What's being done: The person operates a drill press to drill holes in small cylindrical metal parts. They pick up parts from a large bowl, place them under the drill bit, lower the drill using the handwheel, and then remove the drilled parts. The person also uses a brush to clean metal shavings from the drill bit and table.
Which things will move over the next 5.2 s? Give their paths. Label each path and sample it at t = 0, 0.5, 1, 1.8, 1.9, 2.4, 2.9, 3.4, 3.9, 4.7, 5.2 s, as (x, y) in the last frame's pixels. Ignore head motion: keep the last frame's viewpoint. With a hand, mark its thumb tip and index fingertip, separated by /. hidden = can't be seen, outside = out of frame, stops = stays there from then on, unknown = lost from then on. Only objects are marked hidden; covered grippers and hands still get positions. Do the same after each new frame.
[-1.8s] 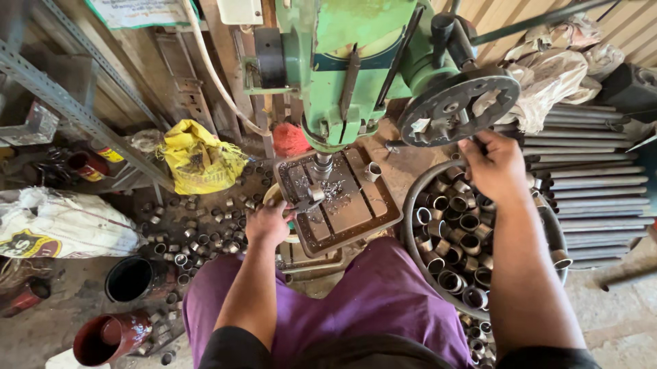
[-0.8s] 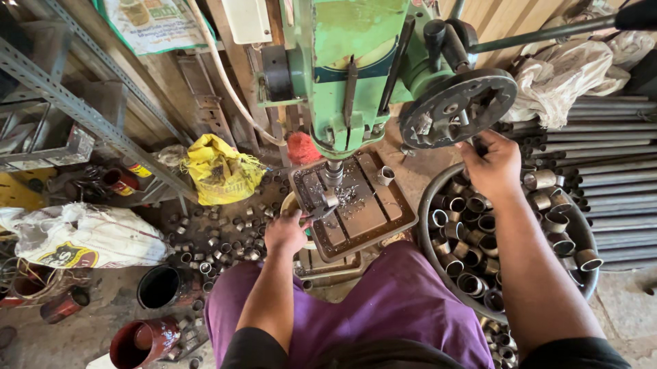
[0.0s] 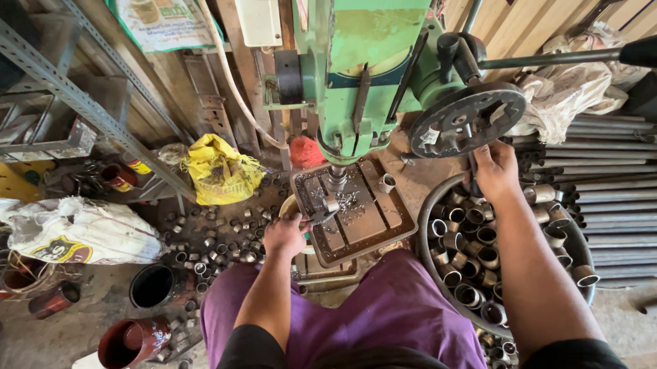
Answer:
red-handled gripping pliers: (315, 218) (315, 220) (317, 222) (317, 219) (317, 219) (319, 217) (315, 216) (308, 224) (253, 234) (345, 238) (351, 242)
left hand: (310, 226)/(301, 223) (306, 232)/(301, 223) (308, 230)/(304, 221) (307, 229)/(301, 222) (307, 229)/(300, 220) (307, 229)/(304, 225) (309, 228)/(299, 221) (295, 235)/(294, 233) (256, 250)/(241, 235) (336, 251)/(336, 244) (333, 250)/(332, 242)
right hand: (475, 139)/(464, 151) (473, 115)/(461, 123) (481, 39)/(468, 19) (490, 168)/(488, 169) (488, 169)/(485, 169) (466, 164)/(461, 163) (553, 172)/(652, 152) (497, 242)/(502, 232) (475, 294)/(468, 282) (390, 222)/(383, 223) (379, 224)/(377, 217)

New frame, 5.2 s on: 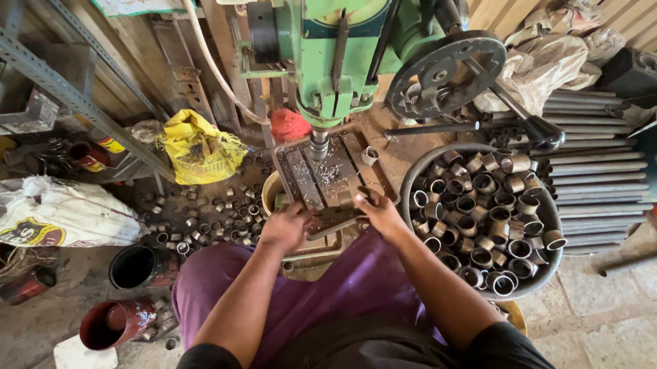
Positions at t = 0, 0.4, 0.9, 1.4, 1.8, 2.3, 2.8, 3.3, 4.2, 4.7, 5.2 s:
black drill feed handwheel with lever handles: (448, 75) (448, 75) (451, 87) (453, 89) (453, 88) (453, 90) (458, 92) (462, 91) (458, 90) (458, 92) (449, 94)
red-handled gripping pliers: (331, 215) (300, 201) (299, 196) stops
short steel pipe sleeve: (361, 198) (315, 187) (314, 182) stops
left hand: (313, 222)/(312, 215) (293, 208)/(282, 201) (292, 201)/(282, 197) (291, 203)/(284, 197) stops
right hand: (358, 197)/(357, 191) (544, 126)/(493, 120) (496, 138)/(485, 113) (468, 143)/(465, 144) (451, 140)/(450, 136) (454, 138)/(455, 137) (449, 139)/(450, 138) (447, 137)/(448, 133) (460, 129)/(442, 141) (447, 118)/(438, 129) (455, 4)/outside

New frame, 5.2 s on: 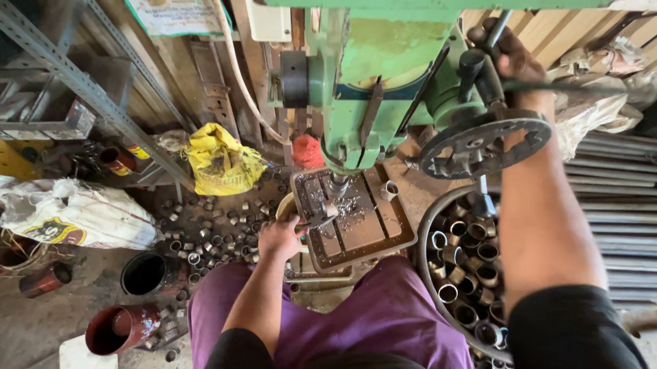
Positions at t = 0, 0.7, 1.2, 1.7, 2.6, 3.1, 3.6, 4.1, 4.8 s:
black drill feed handwheel with lever handles: (485, 144) (483, 146) (480, 140) (483, 140) (486, 140) (501, 131) stops
red-handled gripping pliers: (315, 221) (315, 223) (316, 221) (315, 221) (319, 222) (297, 207) (226, 216) (216, 197) (226, 190)
red bristle brush: (307, 152) (307, 152) (307, 152) (307, 152) (307, 152) (307, 152) (302, 146) (301, 144) (334, 155)
short steel pipe sleeve: (330, 209) (331, 210) (332, 209) (330, 209) (333, 209) (309, 189) (230, 205) hidden hidden
left hand: (305, 232)/(299, 225) (304, 231)/(300, 224) (306, 231)/(300, 224) (302, 231)/(299, 224) (309, 233)/(302, 225) (286, 226)/(280, 210) (218, 236)/(219, 228) (221, 208)/(224, 213) (228, 200)/(230, 204)
right hand: (501, 60)/(492, 26) (494, 184)/(498, 179) (489, 178)/(490, 180) (486, 178)/(482, 175) (631, 202)/outside (400, 220)/(401, 215) (342, 149)/(341, 137) (343, 153)/(340, 139) (411, 146)/(408, 139)

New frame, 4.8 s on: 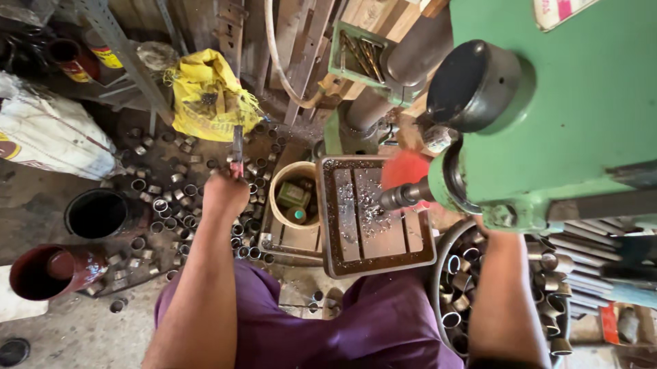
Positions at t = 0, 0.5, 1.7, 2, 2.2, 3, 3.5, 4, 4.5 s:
red-handled gripping pliers: (237, 157) (246, 158) (252, 153) (247, 154) (252, 150) (249, 149) (257, 151) stops
red bristle brush: (407, 174) (388, 234) (352, 279) (346, 150) (359, 130) (328, 101) (385, 152) (383, 129) (367, 137)
left hand: (238, 171)/(236, 175) (246, 179)/(243, 177) (251, 174)/(247, 176) (247, 175)/(248, 171) (251, 172)/(249, 172) (249, 168)/(249, 169) (272, 172)/(272, 160) (277, 172)/(270, 172) (274, 177)/(266, 174)
right hand: (473, 179)/(467, 167) (396, 229)/(404, 207) (357, 277)/(347, 270) (327, 172)/(327, 161) (340, 157)/(349, 137) (333, 104)/(328, 95) (353, 141)/(353, 129) (344, 123)/(352, 121) (326, 140)/(335, 137)

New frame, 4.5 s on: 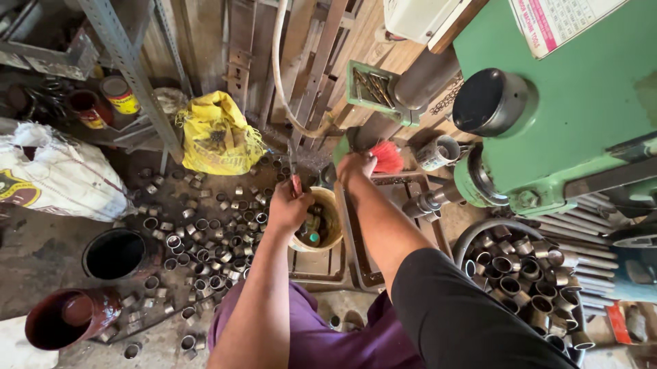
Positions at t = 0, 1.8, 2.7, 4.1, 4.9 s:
red-handled gripping pliers: (295, 176) (249, 165) (335, 208) (430, 309) (366, 242)
red bristle brush: (383, 158) (424, 186) stops
short steel pipe sleeve: hidden hidden (555, 308) (474, 309) (387, 232)
left hand: (309, 198)/(302, 196) (268, 192)/(264, 182) (350, 242)/(349, 224) (409, 343)/(417, 323) (358, 251)/(346, 240)
right hand: (344, 164)/(351, 161) outside (545, 305)/(544, 307) (503, 325)/(495, 282) outside

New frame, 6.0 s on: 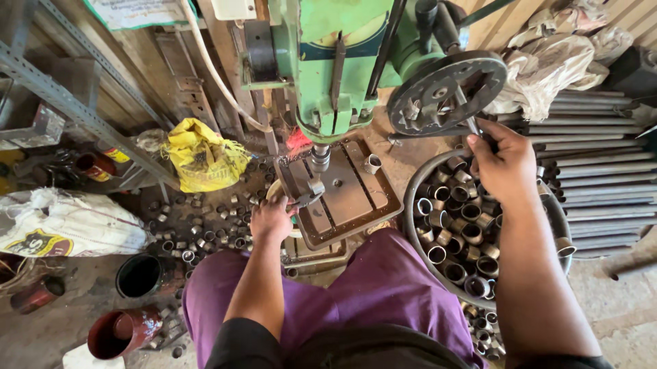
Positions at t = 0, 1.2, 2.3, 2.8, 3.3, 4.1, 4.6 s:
right hand: (470, 138)/(472, 122) (456, 137)/(461, 150) (448, 135)/(447, 144) (457, 129)/(446, 141) (478, 10)/outside (457, 140)/(449, 133) (460, 132)/(470, 113)

